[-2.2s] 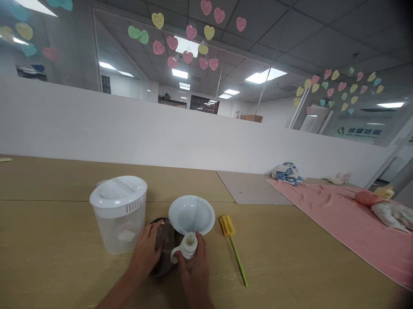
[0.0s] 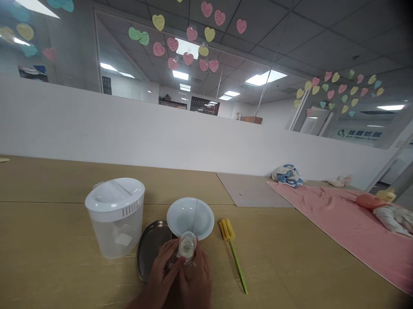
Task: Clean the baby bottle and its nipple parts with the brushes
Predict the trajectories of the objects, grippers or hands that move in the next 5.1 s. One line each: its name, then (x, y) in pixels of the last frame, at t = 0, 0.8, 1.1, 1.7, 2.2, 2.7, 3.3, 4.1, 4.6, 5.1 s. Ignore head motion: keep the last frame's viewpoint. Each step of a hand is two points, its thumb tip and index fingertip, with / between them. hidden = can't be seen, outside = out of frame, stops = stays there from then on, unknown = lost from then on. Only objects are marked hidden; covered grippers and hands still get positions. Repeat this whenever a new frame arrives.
clear bottle cap: (188, 243) (188, 243) (187, 244) (188, 243) (185, 240) (188, 228) (184, 217) (181, 211) stops
baby bottle with white handles: (187, 260) (188, 259) (187, 260) (188, 258) (185, 258) (186, 257) (187, 257) (180, 255) (179, 258) (179, 258)
left hand: (183, 257)/(184, 242) (182, 257)/(184, 243) (183, 258)/(184, 242) (181, 265)/(180, 238) (183, 267)/(186, 244) (184, 266)/(185, 244) (182, 268)/(183, 241) (180, 266)/(183, 239) stops
right hand: (184, 261)/(196, 240) (182, 259)/(193, 241) (183, 259)/(194, 241) (189, 261)/(201, 235) (184, 257)/(183, 240) (185, 246)/(181, 229) (182, 224)/(186, 218) (181, 253)/(186, 246) (186, 250)/(184, 246) (184, 260)/(174, 245)

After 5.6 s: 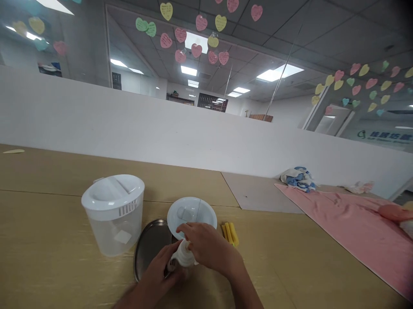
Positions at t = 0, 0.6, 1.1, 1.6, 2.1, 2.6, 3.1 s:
baby bottle with white handles: (181, 263) (185, 260) (185, 255) stops
white screw collar ring: (186, 253) (189, 243) (199, 206) (208, 201) (216, 197) (197, 209) (191, 212)
silicone nipple: hidden (192, 234) (206, 204) (214, 200) (221, 196) (201, 207) (196, 209)
bottle straw with white weight: hidden hidden (183, 218) (191, 211) (194, 224) hidden hidden
left hand: (180, 270)/(185, 244) (181, 267)/(183, 239) (176, 245)/(176, 226) (191, 215)/(195, 215) (188, 224)/(192, 223) (201, 218)/(199, 196) (195, 220)/(198, 200)
right hand: (191, 246)/(179, 239) (201, 235)/(177, 227) (212, 205)/(208, 196) (221, 198)/(219, 191) (227, 195)/(223, 191) (203, 204)/(199, 198) (200, 207)/(194, 199)

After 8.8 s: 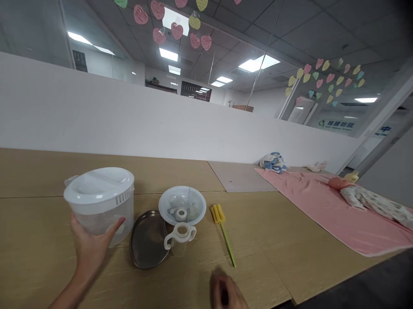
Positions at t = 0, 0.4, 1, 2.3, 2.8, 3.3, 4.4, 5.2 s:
clear bottle cap: (173, 203) (173, 203) hidden hidden hidden hidden (184, 182) (186, 195)
bottle straw with white weight: (176, 209) (176, 209) hidden (174, 184) (149, 217) (149, 230) stops
yellow sponge brush with green handle: (223, 228) (223, 230) (221, 223) (196, 210) (203, 205) (208, 203) (205, 209) (202, 211)

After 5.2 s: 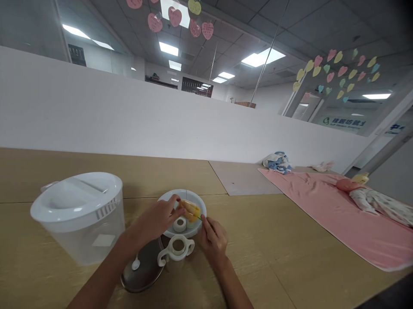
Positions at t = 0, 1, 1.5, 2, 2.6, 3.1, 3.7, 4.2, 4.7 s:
clear bottle cap: (183, 207) hidden hidden hidden (146, 235) stops
silicone nipple: (191, 221) (191, 221) (191, 221) (191, 221) (190, 220) (184, 207) (142, 255) (147, 255) (147, 257)
yellow sponge brush with green handle: (202, 218) (206, 213) (204, 212) (207, 210) (208, 210) (206, 214) (207, 218) stops
right hand: (205, 227)/(200, 216) (209, 222)/(205, 213) (208, 222)/(204, 213) (211, 220)/(208, 210) (213, 221)/(209, 209) (211, 226)/(204, 215) stops

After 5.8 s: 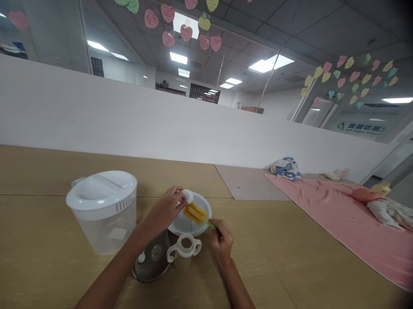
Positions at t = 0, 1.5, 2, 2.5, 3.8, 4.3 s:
baby bottle with white handles: (185, 249) hidden (175, 198) (169, 190) (190, 204) hidden
white screw collar ring: (187, 197) hidden (155, 251) stops
yellow sponge brush with green handle: (209, 223) (220, 200) (213, 183) (202, 198) (219, 200) (215, 215)
right hand: (217, 232)/(209, 222) (216, 208)/(220, 197) (224, 191)/(218, 187) (214, 202)/(206, 202) (225, 203)/(223, 206) (219, 218)/(215, 218)

